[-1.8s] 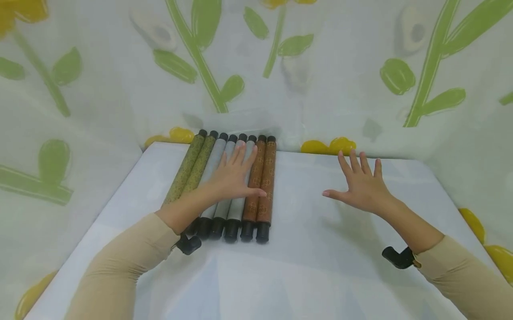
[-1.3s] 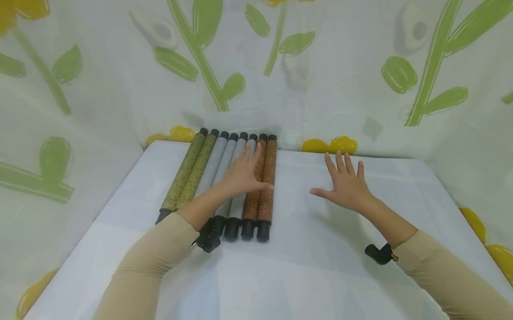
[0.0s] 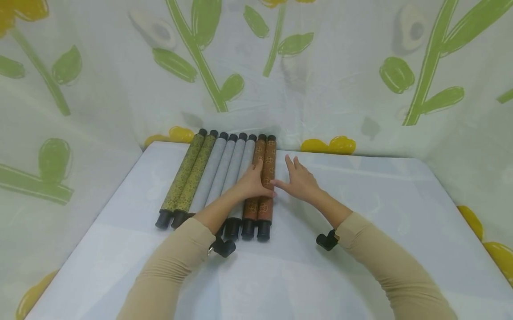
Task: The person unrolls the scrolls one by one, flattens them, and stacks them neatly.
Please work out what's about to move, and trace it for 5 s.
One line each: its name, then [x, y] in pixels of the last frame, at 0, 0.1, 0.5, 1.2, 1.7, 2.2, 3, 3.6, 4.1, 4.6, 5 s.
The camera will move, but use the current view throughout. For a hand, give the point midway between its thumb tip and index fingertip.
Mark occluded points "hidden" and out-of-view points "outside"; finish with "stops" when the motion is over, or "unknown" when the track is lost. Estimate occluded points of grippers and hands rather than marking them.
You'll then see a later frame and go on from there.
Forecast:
brown patterned scroll: [262, 185] [262, 185] [262, 186] [265, 186] [270, 187] [276, 186] [296, 189] [313, 189] [328, 189] [342, 189] [345, 190]
left hand: [266, 175] [266, 175] [265, 176] [269, 182] [274, 181] [282, 180] [302, 181] [319, 183] [334, 182] [346, 187] [348, 191]
right hand: [278, 168] [276, 168] [268, 169] [264, 171] [269, 171] [274, 172] [294, 173] [312, 174] [328, 174] [342, 175] [344, 177]

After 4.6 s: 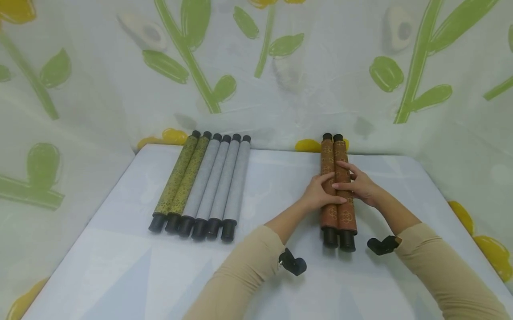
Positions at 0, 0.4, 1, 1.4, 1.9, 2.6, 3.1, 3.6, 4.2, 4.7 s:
left hand: [339, 186] [341, 189] [340, 190] [339, 193] [339, 194] [333, 194] [334, 197] [325, 195] [326, 197] [318, 195]
right hand: [335, 173] [337, 175] [339, 175] [342, 181] [338, 185] [343, 184] [341, 189] [348, 188] [345, 189] [354, 190]

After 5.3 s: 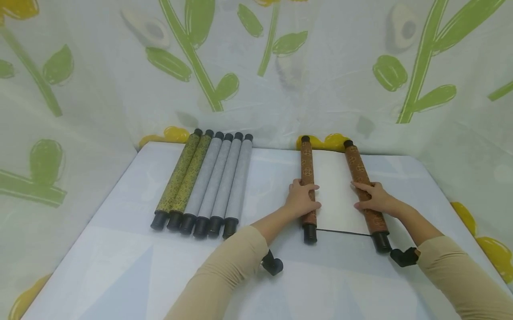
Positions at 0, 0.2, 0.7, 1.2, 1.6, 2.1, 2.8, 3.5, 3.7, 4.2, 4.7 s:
left hand: [319, 196] [317, 195] [317, 195] [310, 192] [307, 192] [303, 190] [301, 189] [296, 191] [293, 189] [290, 188] [282, 186]
right hand: [351, 194] [353, 194] [359, 198] [368, 198] [370, 199] [375, 196] [383, 195] [385, 200] [387, 199] [389, 199] [399, 199]

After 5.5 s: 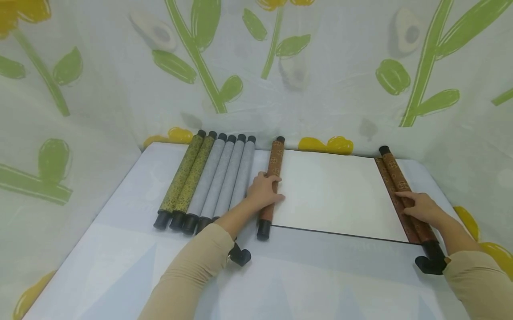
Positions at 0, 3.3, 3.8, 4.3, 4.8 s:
left hand: [280, 187] [276, 186] [275, 186] [270, 184] [268, 183]
right hand: [402, 203] [425, 202] [427, 203] stops

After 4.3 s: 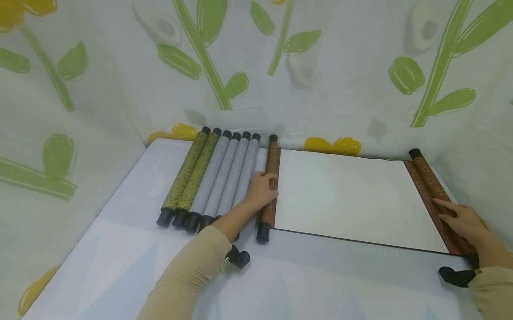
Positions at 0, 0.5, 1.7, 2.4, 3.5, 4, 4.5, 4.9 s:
left hand: [274, 184] [273, 182] [271, 177] [247, 167] [236, 170] [241, 175] stops
right hand: [440, 207] [439, 207] [445, 198] [431, 189] [382, 179] [362, 179] [338, 176] [313, 174]

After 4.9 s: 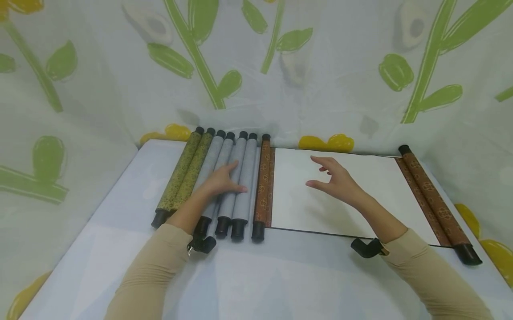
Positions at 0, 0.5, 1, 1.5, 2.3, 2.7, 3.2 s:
right hand: [308, 171] [283, 173] [263, 174] [247, 171] [240, 171] [241, 170] [240, 166]

